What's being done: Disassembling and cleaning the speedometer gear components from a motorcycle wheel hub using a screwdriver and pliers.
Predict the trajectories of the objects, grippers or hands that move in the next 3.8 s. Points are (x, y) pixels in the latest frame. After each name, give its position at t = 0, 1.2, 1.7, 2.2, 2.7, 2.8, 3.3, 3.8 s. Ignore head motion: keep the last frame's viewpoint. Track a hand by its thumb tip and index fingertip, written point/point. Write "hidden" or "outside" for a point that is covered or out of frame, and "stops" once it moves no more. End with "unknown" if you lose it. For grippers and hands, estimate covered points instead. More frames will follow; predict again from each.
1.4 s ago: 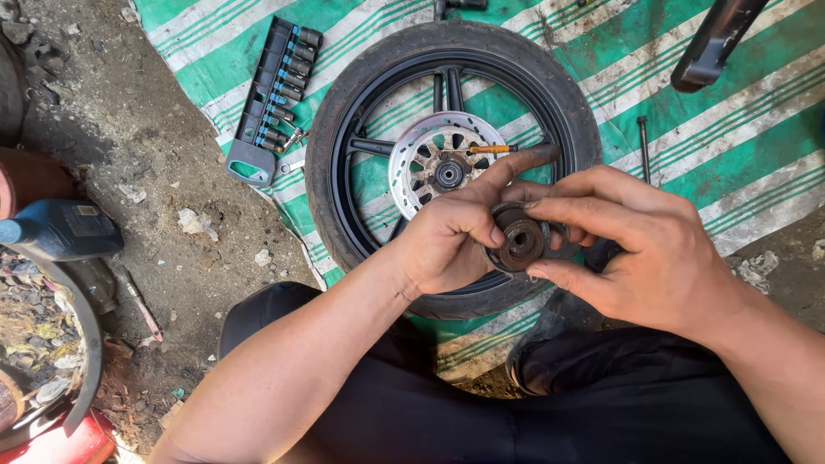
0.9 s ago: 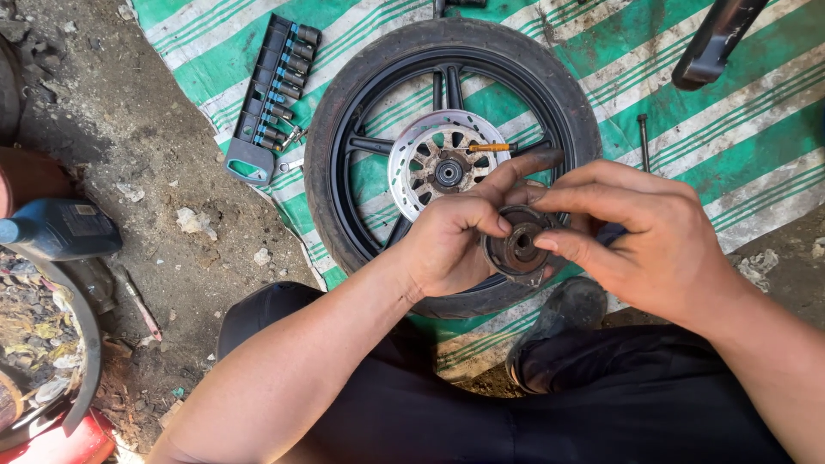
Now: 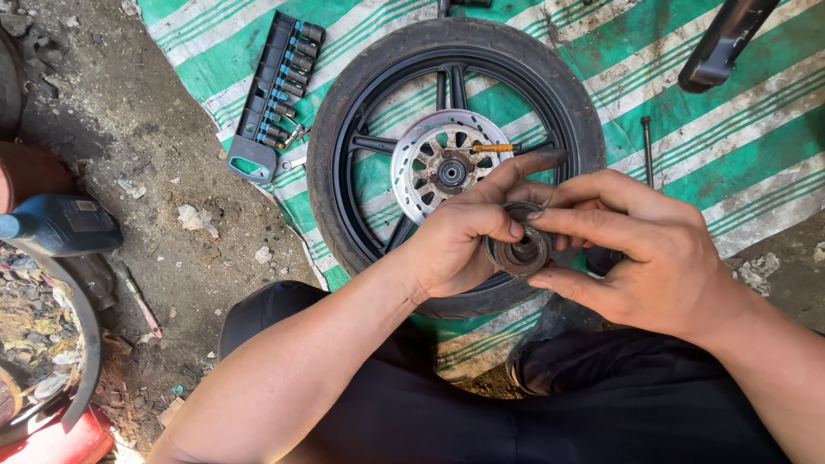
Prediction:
round metal speedometer gear housing: (521, 241) (520, 238) (519, 237) (516, 234) (465, 163) (450, 151) (460, 144) (480, 136)
left hand: (508, 233)/(562, 159) (505, 240)/(561, 160) (495, 242)/(559, 154) (490, 231)/(553, 146) (441, 144)/(486, 78) (414, 95)/(470, 64) (409, 92)/(476, 44) (438, 136)/(452, 42)
right hand: (547, 280)/(540, 223) (554, 257)/(541, 221) (547, 256)/(534, 219) (544, 256)/(531, 215) (534, 185)/(526, 168) (514, 197)/(508, 178) (486, 184)/(496, 177) (494, 180)/(494, 176)

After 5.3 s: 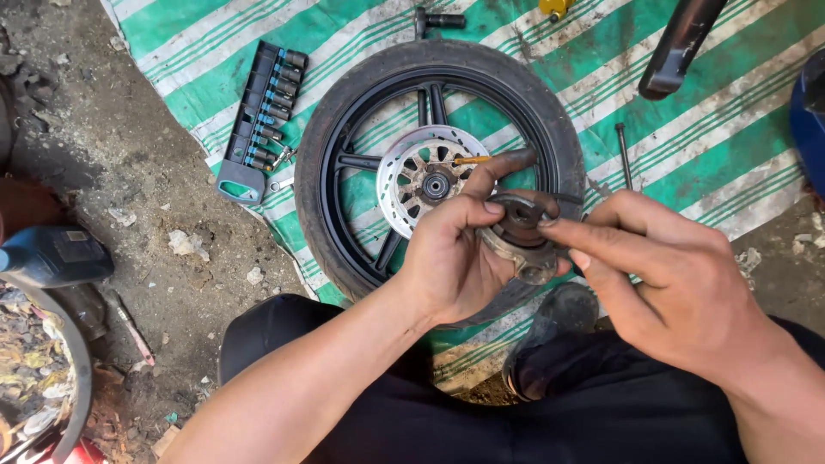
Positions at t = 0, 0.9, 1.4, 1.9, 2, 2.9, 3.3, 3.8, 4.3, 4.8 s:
round metal speedometer gear housing: (522, 231) (515, 240) (515, 240) (519, 244) (519, 249) (523, 228) (555, 209) (556, 220) (540, 227) (548, 234)
left hand: (491, 209)/(532, 154) (488, 226)/(525, 194) (487, 212)/(523, 196) (470, 162)/(535, 192) (458, 173)/(534, 177) (515, 275)/(519, 143) (527, 266)/(545, 96) (533, 254)/(561, 162) (507, 254)/(540, 181) (504, 266)/(540, 190)
right hand: (585, 260)/(551, 233) (588, 275)/(548, 247) (578, 273)/(550, 238) (566, 257)/(558, 213) (558, 276)/(549, 231) (603, 234)/(591, 217) (602, 205)/(558, 196) (591, 232)/(574, 200) (578, 248)/(561, 211) (585, 275)/(578, 222)

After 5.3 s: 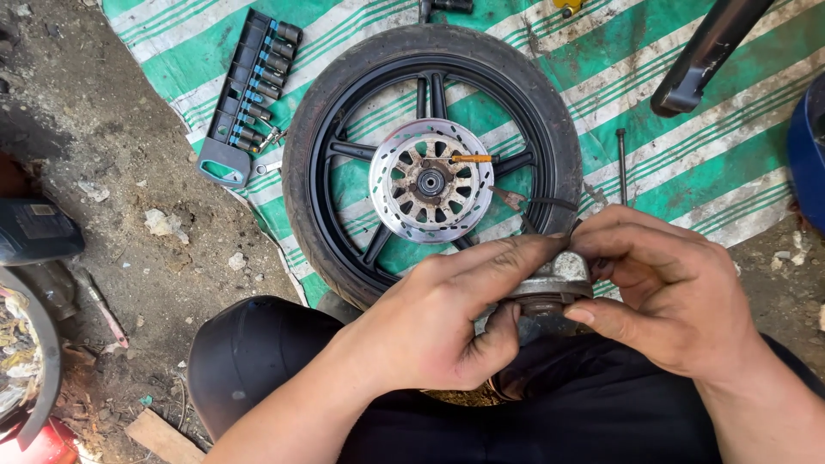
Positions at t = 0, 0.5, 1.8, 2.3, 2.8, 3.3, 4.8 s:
round metal speedometer gear housing: (549, 282) (549, 283) (544, 241) (555, 241) (553, 243) stops
left hand: (503, 320)/(553, 249) (507, 316)/(546, 242) (510, 270)/(535, 201) (537, 285)/(551, 210) (538, 284)/(552, 216) (523, 273)/(534, 209) (520, 272)/(526, 207)
right hand: (576, 319)/(577, 262) (579, 308)/(572, 269) (560, 296)/(587, 232) (567, 284)/(596, 234) (568, 283)/(592, 240) (616, 279)/(610, 214) (605, 281)/(619, 228)

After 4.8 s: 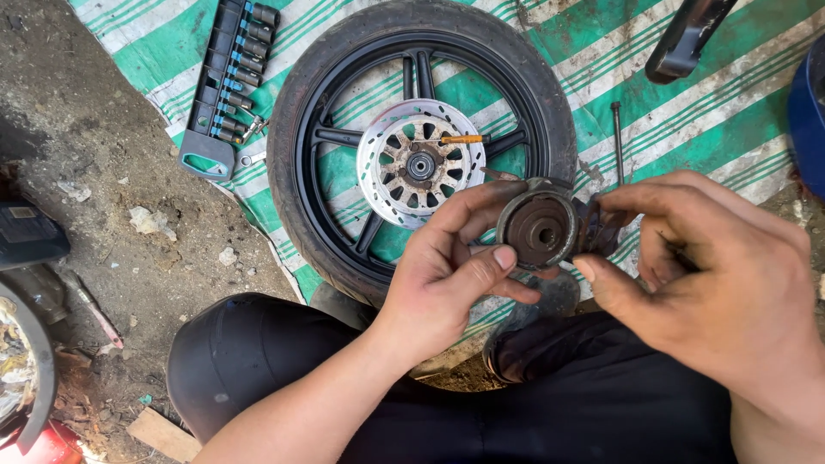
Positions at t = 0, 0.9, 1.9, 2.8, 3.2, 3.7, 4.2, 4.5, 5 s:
round metal speedometer gear housing: (538, 228) (526, 236) (530, 244) (535, 247) (530, 241) (543, 228) (545, 229) (551, 236) (544, 232)
rusty metal drive ring: hidden (643, 226) (601, 223) (618, 231) (648, 255) (643, 257) (642, 253) (634, 254) (644, 257)
left hand: (510, 255)/(515, 187) (501, 267)/(505, 194) (498, 262)/(518, 204) (504, 278)/(522, 218) (505, 274)/(515, 213) (530, 285)/(532, 199) (534, 283)/(532, 202) (541, 286)/(541, 210) (523, 276)/(523, 205)
right hand: (599, 262)/(612, 205) (711, 204)/(602, 186) (566, 244)/(568, 238) (575, 256)/(581, 245) (584, 279)/(602, 242) (571, 270)/(587, 215) (578, 264)/(592, 219) (579, 271)/(595, 230) (571, 282)/(597, 216)

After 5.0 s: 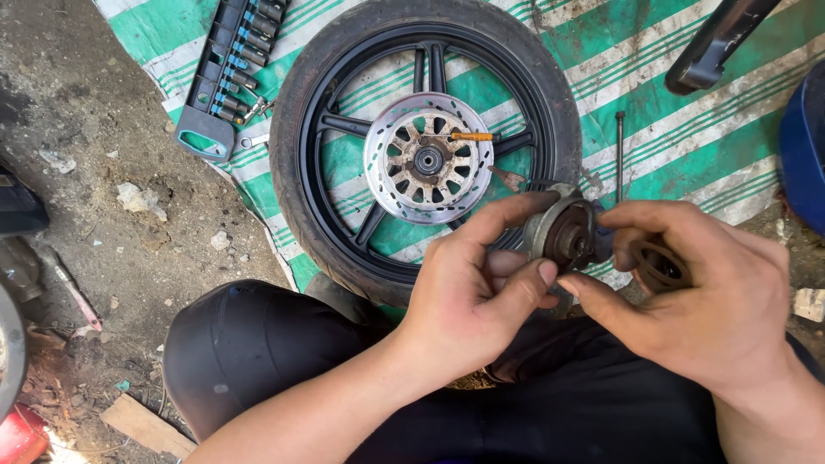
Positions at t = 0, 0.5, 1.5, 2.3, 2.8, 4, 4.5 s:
round metal speedometer gear housing: (561, 232) (564, 238) (557, 236) (551, 224) (553, 237) (540, 246) (535, 232)
rusty metal drive ring: (659, 263) (638, 255) (652, 224) (667, 225) (641, 243) (617, 241) (637, 245)
thin rusty washer: hidden hidden (601, 226) (583, 227) (561, 243) (544, 253) (624, 234)
left hand: (540, 275)/(544, 204) (551, 283)/(561, 217) (532, 262)/(537, 198) (529, 255)/(530, 187) (526, 268)/(535, 202) (516, 273)/(531, 212) (507, 257)/(522, 198)
right hand: (582, 284)/(614, 220) (576, 277)/(601, 227) (636, 245)/(596, 217) (620, 229)/(604, 225) (596, 241)/(597, 234) (577, 257)/(576, 236) (646, 223)/(579, 215)

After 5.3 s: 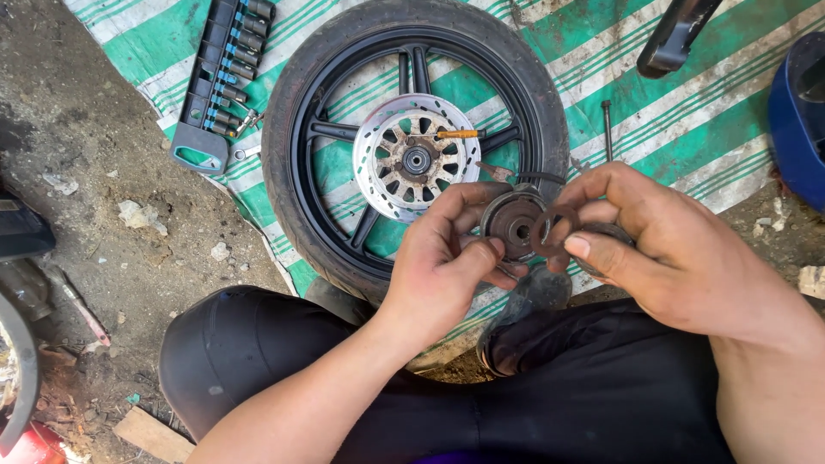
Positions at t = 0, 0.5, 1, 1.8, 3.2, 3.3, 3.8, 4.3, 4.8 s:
rusty metal drive ring: (603, 241) (590, 242) (607, 231) (605, 224) (626, 230) (622, 229) (603, 216) (652, 215) (656, 220)
thin rusty washer: (552, 232) (529, 234) (529, 236) (532, 241) hidden hidden hidden (582, 203) (564, 191)
right hand: (578, 247)/(560, 212) (556, 258)/(554, 202) (563, 246)/(572, 214) (569, 235)/(557, 224) (676, 208)/(583, 196) (673, 238)/(585, 194) (618, 238)/(591, 171) (645, 157)/(594, 156) (634, 176)/(589, 160)

